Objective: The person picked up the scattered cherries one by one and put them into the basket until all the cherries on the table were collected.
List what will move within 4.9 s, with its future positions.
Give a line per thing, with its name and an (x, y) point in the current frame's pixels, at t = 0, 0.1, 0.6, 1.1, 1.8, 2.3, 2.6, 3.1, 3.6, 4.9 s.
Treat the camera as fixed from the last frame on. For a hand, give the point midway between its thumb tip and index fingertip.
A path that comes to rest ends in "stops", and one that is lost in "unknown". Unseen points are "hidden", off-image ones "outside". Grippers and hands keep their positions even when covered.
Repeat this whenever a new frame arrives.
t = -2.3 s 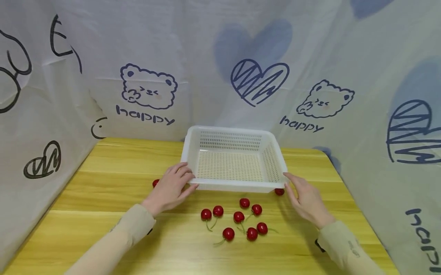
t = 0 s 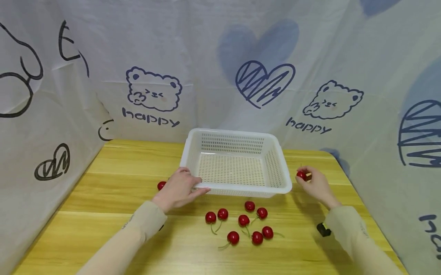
red cherry: (302, 176) (303, 169) (279, 153) (265, 164) (263, 162) (256, 164) (229, 158) stops
left hand: (203, 188) (203, 188) (204, 189) (210, 184) (212, 183) stops
right hand: (291, 173) (292, 166) (271, 153) (257, 163) (257, 162) (253, 156) (251, 155) (246, 155) (241, 170) (224, 240)

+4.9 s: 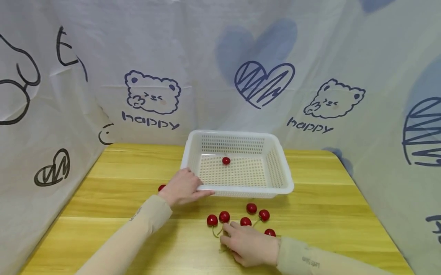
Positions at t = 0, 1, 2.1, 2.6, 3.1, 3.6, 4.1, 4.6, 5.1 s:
red cherry: hidden hidden (239, 214) (249, 175) (254, 150) (252, 146) (251, 151) (249, 168) (245, 168)
right hand: (226, 244) (230, 247) (232, 217) (238, 180) (243, 157) (243, 151) (245, 156) (247, 159) (240, 156)

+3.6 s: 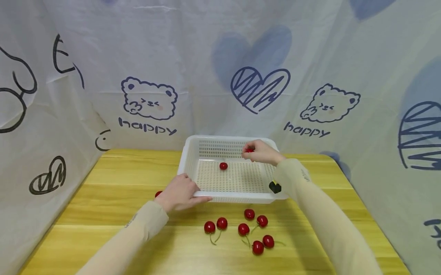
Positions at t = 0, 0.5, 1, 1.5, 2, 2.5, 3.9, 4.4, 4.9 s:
red cherry: (249, 150) (248, 156) (246, 173) (242, 173) stops
right hand: (240, 156) (242, 161) (244, 164) (237, 161) (235, 161) (238, 173) (253, 225) stops

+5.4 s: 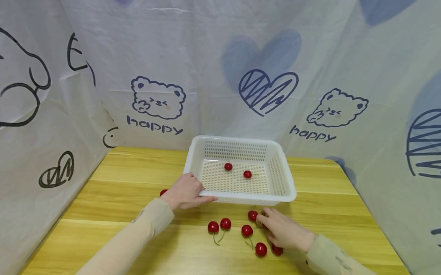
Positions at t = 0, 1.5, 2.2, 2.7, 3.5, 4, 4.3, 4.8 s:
red cherry: hidden (270, 224) (269, 201) (263, 172) (255, 157) (253, 160) (254, 160) hidden
right hand: (259, 224) (261, 225) (258, 204) (252, 175) (249, 161) (247, 164) (250, 164) (251, 161)

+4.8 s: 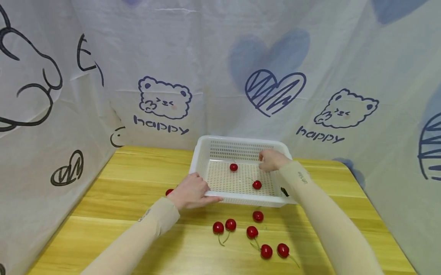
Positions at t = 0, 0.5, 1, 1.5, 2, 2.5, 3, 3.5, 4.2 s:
right hand: (256, 162) (248, 159) (243, 170) (251, 192) (258, 214) (266, 237) (269, 247) (266, 245) (264, 239)

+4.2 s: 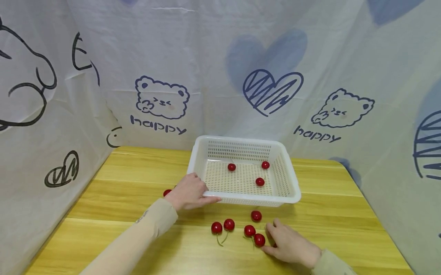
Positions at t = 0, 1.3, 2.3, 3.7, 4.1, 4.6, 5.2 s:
red cherry: hidden (281, 237) (280, 201) (263, 154) (263, 159) (272, 180) (272, 180)
right hand: (262, 239) (275, 236) (269, 201) (257, 157) (260, 163) (263, 168) (256, 163)

